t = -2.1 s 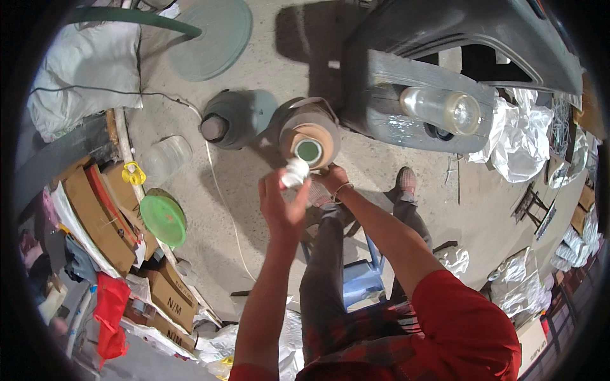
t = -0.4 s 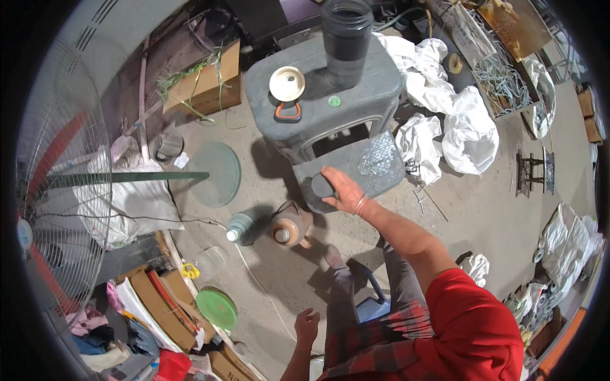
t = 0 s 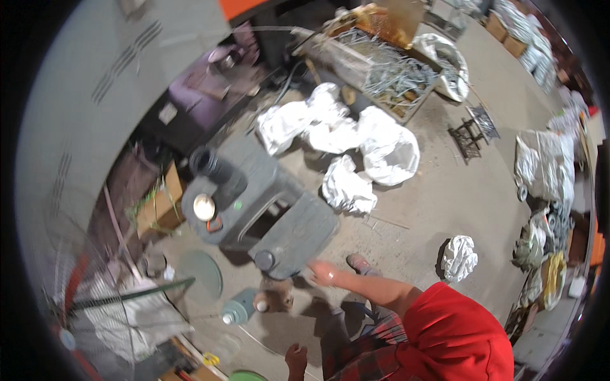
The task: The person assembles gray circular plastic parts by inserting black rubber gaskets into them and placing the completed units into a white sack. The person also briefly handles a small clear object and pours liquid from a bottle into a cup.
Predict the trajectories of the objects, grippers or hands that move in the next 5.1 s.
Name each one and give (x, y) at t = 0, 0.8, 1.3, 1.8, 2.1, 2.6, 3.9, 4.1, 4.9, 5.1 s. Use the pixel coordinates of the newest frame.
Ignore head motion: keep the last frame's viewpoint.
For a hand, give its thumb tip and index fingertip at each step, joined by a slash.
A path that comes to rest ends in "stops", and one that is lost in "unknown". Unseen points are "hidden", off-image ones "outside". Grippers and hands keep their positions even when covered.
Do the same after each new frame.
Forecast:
tied white and green bundle: hidden (531, 247) (531, 247) (531, 247) (531, 247) (531, 247) (535, 245) (536, 244) (541, 236) (541, 236)
gray plastic ring: hidden hidden hidden hidden (542, 250) (542, 250) hidden hidden (531, 255) (528, 255)
left hand: (303, 347)/(296, 345) (359, 201)/(359, 204) (433, 130)/(432, 131) (499, 158)/(494, 155) (487, 146)/(483, 143) (552, 193)/(551, 193) (544, 229)/(543, 228) (546, 229)/(545, 229) stops
right hand: (312, 279)/(308, 265) (458, 255)/(456, 263) (453, 273)/(446, 281) (496, 262)/(492, 265) (515, 265)/(511, 267) (521, 287)/(518, 289) (533, 251)/(531, 255) (532, 249)/(530, 250) (532, 256)/(529, 256) (530, 255)/(528, 254)

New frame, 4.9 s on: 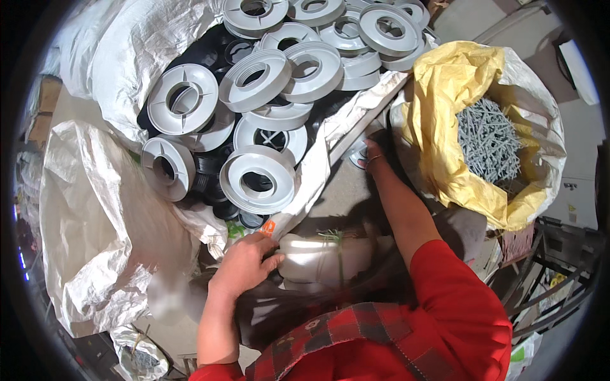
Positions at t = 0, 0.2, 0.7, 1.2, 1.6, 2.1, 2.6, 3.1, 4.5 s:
wide open white woven sack: (112, 229) (112, 229) (112, 229) (112, 229) (112, 229) (114, 234) (97, 235) stops
gray plastic ring: (362, 154) (360, 157) (399, 155) (185, 64) stops
gray plastic ring: hidden hidden hidden (217, 278) (180, 340) (132, 285) (117, 288) (186, 283) (264, 82)
left hand: (281, 255)/(275, 245) (281, 256)/(274, 243) (175, 312)/(177, 307) (243, 274)/(227, 276) (198, 331)/(187, 338) (128, 283)/(123, 278) (129, 307)/(112, 277) (199, 302)/(175, 276) (143, 101)/(133, 89)
right hand: (365, 138)/(363, 140) (359, 135)/(354, 137) (389, 151)/(380, 147) (278, 39)/(293, 36) (145, 262)/(100, 238) (191, 301)/(154, 278) unknown

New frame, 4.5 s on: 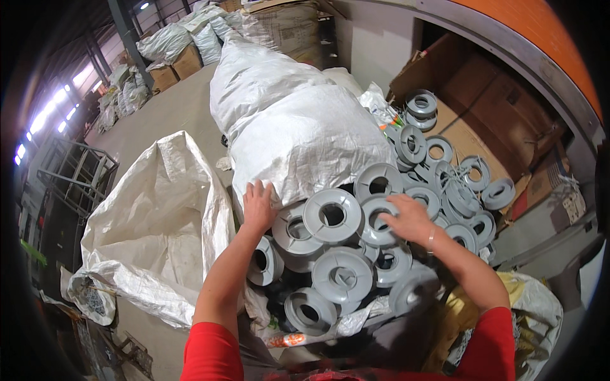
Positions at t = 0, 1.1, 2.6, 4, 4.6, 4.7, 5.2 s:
wide open white woven sack: (157, 229) (157, 229) (157, 229) (167, 237) stops
full white sack of black gaskets: (295, 124) (309, 120) (285, 139) stops
gray plastic ring: (262, 260) (262, 260) (262, 260) (262, 260) (260, 254) (250, 259) (272, 294)
black round gasket: hidden hidden hidden hidden (282, 232) (276, 251) (269, 318)
left hand: (272, 202)/(270, 188) (302, 166)/(312, 141) (253, 246)/(249, 221) (197, 280)/(186, 271) (272, 269)/(257, 255) (263, 268)/(258, 259) (264, 295)/(273, 286)
right hand: (382, 218)/(387, 200) (381, 137)/(384, 124) (433, 295)/(429, 267) (275, 243)/(276, 226) (302, 236)/(311, 203) (298, 254)/(307, 219) (293, 308)/(280, 277)

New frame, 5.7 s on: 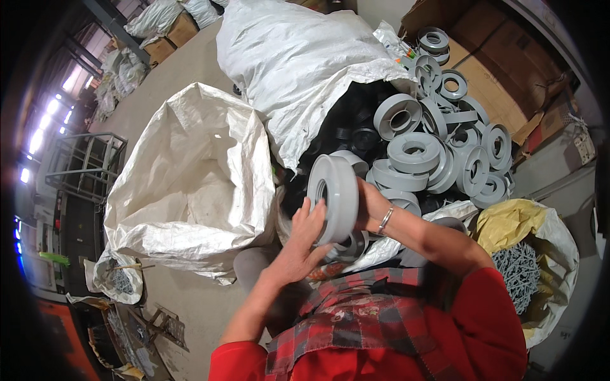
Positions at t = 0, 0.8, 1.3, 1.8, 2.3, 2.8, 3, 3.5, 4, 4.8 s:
gray plastic ring: (333, 199) (197, 191) stops
gray plastic ring: (355, 169) (327, 177) (292, 188) (317, 198) (317, 199) (200, 169) (179, 186) (179, 186) hidden hidden
gray plastic ring: (343, 159) (343, 159) (343, 159) (343, 159) (343, 159) (332, 173) (327, 172) (292, 188) (309, 190) (293, 199)
black round gasket: (276, 204) (197, 194) stops
black round gasket: hidden hidden (357, 140) (329, 196) (331, 193) (219, 190) (179, 189) hidden hidden hidden
black round gasket: hidden hidden hidden hidden hidden hidden hidden (332, 142) (325, 188) (310, 201)
left hand: (322, 239)/(321, 211) (309, 232)/(327, 207) (293, 197)/(293, 189) (308, 207)/(314, 199) (322, 225)/(321, 209) (246, 207)/(197, 190) (300, 224)/(280, 189) (304, 199)/(300, 195) (296, 194)/(303, 191) (295, 234)/(282, 210)
right hand: (340, 185)/(326, 188) (336, 169)/(334, 151) (356, 157)/(356, 151) (339, 214)/(325, 176) (328, 201)/(334, 192) (333, 175)/(332, 158) (337, 162)/(333, 152) (323, 149)/(332, 140) (321, 205)/(317, 168) (303, 211)/(314, 233)

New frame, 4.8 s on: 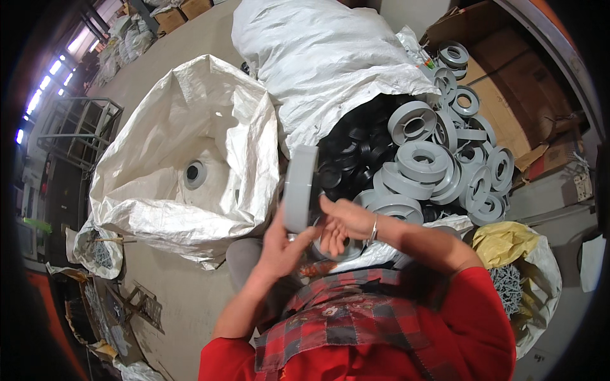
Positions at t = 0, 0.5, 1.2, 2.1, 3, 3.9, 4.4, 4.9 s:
gray plastic ring: (301, 189) (229, 174) stops
gray plastic ring: (337, 243) (320, 209) (329, 188) (318, 186) (205, 198) stops
gray plastic ring: (422, 161) (422, 161) (422, 161) (422, 161) (344, 180) (329, 184) (335, 199) (331, 210)
black round gasket: (316, 192) (226, 174) stops
black round gasket: hidden hidden (339, 186) (330, 187) (202, 199) stops
black round gasket: hidden hidden hidden hidden hidden (339, 184) (346, 202) (342, 210)
left hand: (304, 226)/(293, 199) (303, 203)/(284, 178) (316, 187)/(322, 180) (331, 204)/(327, 188) (339, 212)/(349, 180) (320, 188)/(324, 182) (329, 202)/(336, 196) (325, 202)/(331, 196)
right hand: (315, 204)/(320, 227) (347, 179)/(344, 173) (342, 171)/(344, 161) (343, 193)/(351, 191) (356, 141)/(363, 140) (340, 195)/(345, 164) (359, 222)/(340, 184) (359, 222)/(336, 193)

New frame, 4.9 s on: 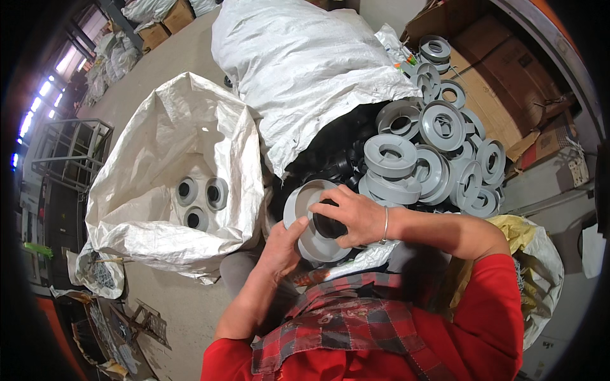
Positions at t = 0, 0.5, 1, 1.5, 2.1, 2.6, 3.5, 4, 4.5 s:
gray plastic ring: (316, 220) (313, 212) (304, 206) (181, 175) stops
gray plastic ring: (391, 155) (391, 155) (391, 155) (380, 160) (336, 204) (299, 194) (316, 207) (140, 193) (179, 210)
gray plastic ring: (442, 125) (442, 125) (442, 125) (442, 125) (442, 125) (442, 125) (442, 125) (446, 122) (307, 203)
black round gasket: (329, 219) (326, 214) (320, 208) (254, 193) (177, 173) stops
black round gasket: hidden hidden hidden hidden hidden (339, 161) (331, 204) (138, 196) (176, 209)
left hand: (305, 216)/(312, 209) (299, 204)/(307, 206) (314, 228)/(307, 208) (299, 230)/(284, 184) (331, 229)/(325, 195) (299, 194)/(300, 191) (318, 222)/(320, 208) (185, 206)/(161, 194) (300, 200)/(306, 200)
right hand: (342, 232)/(316, 206) (333, 230)/(314, 201) (320, 220)/(328, 201) (370, 173)/(368, 165) (345, 207)/(342, 196) (339, 149)/(340, 148) (328, 218)/(326, 194) (428, 138)/(443, 126) (338, 218)/(324, 189)

